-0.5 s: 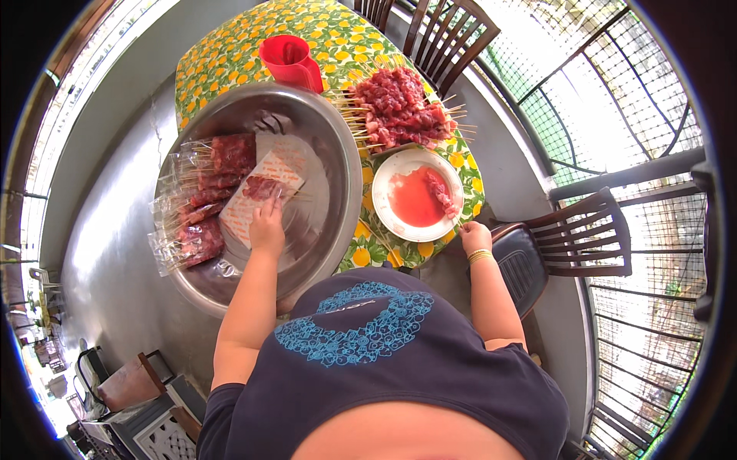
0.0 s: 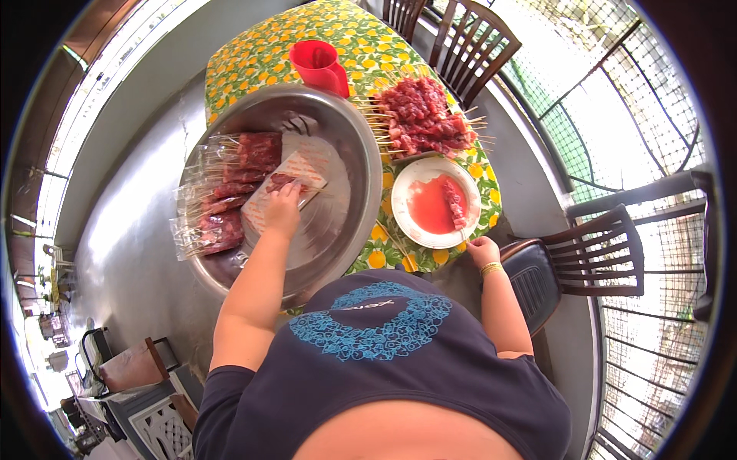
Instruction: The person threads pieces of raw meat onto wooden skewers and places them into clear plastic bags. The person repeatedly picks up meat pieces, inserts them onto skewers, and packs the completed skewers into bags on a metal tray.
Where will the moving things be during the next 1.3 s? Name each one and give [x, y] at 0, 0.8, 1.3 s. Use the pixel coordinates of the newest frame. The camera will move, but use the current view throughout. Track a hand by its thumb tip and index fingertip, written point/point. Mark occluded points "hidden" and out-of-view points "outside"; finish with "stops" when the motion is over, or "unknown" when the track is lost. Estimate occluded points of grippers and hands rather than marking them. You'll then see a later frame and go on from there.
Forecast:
raw meat skewer: [455, 206] [404, 169] [323, 170]
clear plastic bag with meat skewers: [288, 184] [330, 166] [313, 171]
left hand: [293, 199]/[298, 187] [311, 168]/[325, 148] [307, 174]/[311, 153]
right hand: [465, 243]/[469, 245] [453, 196]/[453, 196] [344, 167]/[347, 168]

